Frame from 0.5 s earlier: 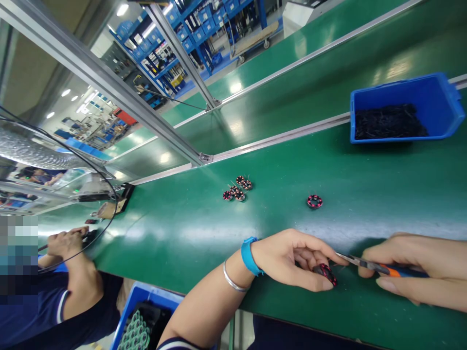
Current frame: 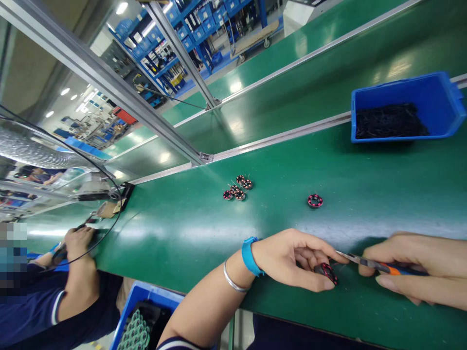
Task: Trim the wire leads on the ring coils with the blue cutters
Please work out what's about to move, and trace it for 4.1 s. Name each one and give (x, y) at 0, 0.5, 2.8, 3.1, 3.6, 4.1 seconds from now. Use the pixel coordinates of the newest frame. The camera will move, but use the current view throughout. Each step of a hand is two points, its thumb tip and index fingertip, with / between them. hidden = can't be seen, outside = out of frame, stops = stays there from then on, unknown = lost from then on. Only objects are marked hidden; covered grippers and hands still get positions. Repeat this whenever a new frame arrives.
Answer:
blue-handled wire cutters: hidden (376, 235) (375, 223) (374, 224) (373, 247) (378, 263)
pink and black ring coil: (329, 273) (316, 241) (251, 192) stops
pink and black ring coil: (315, 201) (315, 201) (340, 225) (331, 225) (312, 246) (313, 251)
left hand: (350, 329)/(355, 271) (318, 256)/(319, 238) (370, 280)/(319, 208) (378, 254)/(337, 220) (334, 272)/(329, 244) (335, 275)/(336, 248)

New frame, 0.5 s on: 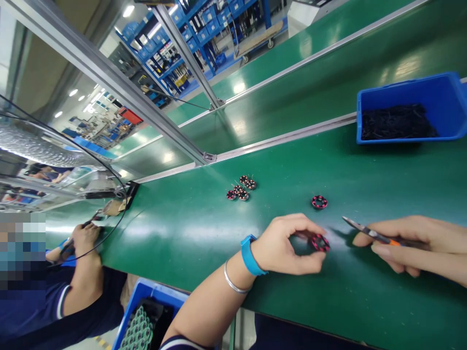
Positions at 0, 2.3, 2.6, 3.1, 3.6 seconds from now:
blue-handled wire cutters: (381, 237) (381, 225) (379, 226) (379, 250) (383, 266)
pink and black ring coil: (320, 242) (254, 192) stops
pink and black ring coil: (319, 202) (344, 227) (335, 227) (316, 248) (317, 252)
left hand: (321, 257)/(322, 239) (375, 282)/(323, 209) (384, 257)/(341, 221) (338, 273)/(333, 246) (339, 276)/(340, 250)
right hand: (372, 246)/(358, 248) (348, 225)/(335, 227) (345, 226)/(337, 232) (365, 255)/(353, 264) (371, 280)/(370, 289)

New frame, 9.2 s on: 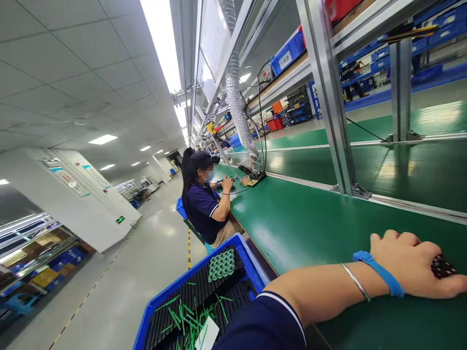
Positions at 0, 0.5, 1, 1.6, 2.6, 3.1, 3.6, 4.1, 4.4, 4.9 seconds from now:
small bunch of ring coils: (441, 266) outside outside (465, 176) stops
left hand: (461, 291)/(444, 267) outside outside unknown

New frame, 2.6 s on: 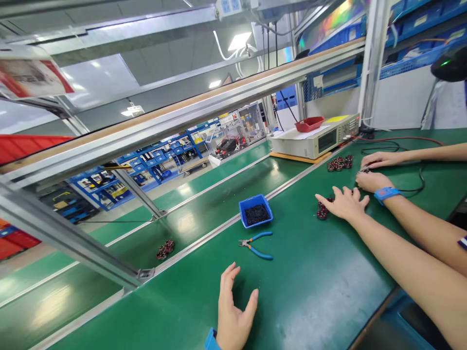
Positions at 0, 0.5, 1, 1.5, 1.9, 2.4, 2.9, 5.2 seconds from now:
large bunch of ring coils: (325, 207) (325, 207) (303, 225) (288, 263) (282, 266) (277, 260) stops
pink and black ring coil: hidden hidden hidden hidden hidden hidden (265, 300) (251, 304)
left hand: (250, 286)/(240, 270) (256, 291)/(243, 272) (273, 300)/(256, 272) (264, 263)/(258, 261) (277, 304)/(259, 276) (303, 303)/(279, 285) (264, 310)/(250, 281) (264, 313)/(256, 298)
right hand: (322, 196)/(330, 188) (315, 200)/(318, 191) (294, 230)/(290, 219) (285, 257)/(276, 245) (286, 275)/(272, 244) (247, 214)/(247, 205) (248, 218)/(249, 210) (241, 289)/(259, 295)

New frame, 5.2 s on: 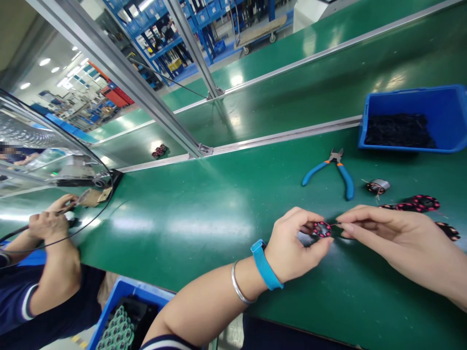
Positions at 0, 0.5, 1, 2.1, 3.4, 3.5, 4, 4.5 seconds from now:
pink and black ring coil: (322, 230) (322, 230) (325, 234) hidden (307, 207) stops
copper and black ring coil: (378, 187) (378, 187) (378, 187) (378, 187) (313, 248) stops
left hand: (331, 242)/(326, 226) (335, 243)/(326, 226) (337, 248)/(330, 231) (343, 215)/(336, 186) (321, 257)/(312, 246) (322, 256)/(315, 246) stops
right hand: (339, 226)/(334, 227) (337, 229)/(333, 223) (344, 228)/(336, 236) (447, 161)/(440, 158) (331, 245)/(324, 247) (330, 245)/(325, 245) (331, 242)/(325, 244) (327, 244)/(324, 244)

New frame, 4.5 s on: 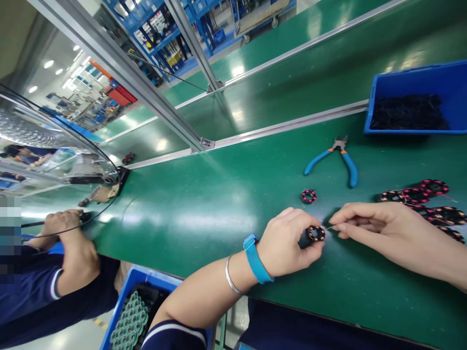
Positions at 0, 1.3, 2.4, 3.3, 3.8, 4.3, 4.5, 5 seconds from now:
copper and black ring coil: (314, 233) (317, 236) (286, 195) stops
copper and black ring coil: (390, 197) (390, 197) (390, 197) (317, 235) stops
left hand: (321, 242)/(320, 235) (329, 246)/(323, 238) (374, 225)/(382, 191) (326, 247)/(319, 234) (325, 248)/(319, 235) (332, 250)/(322, 234) (339, 251)/(322, 235) (330, 242)/(319, 227)

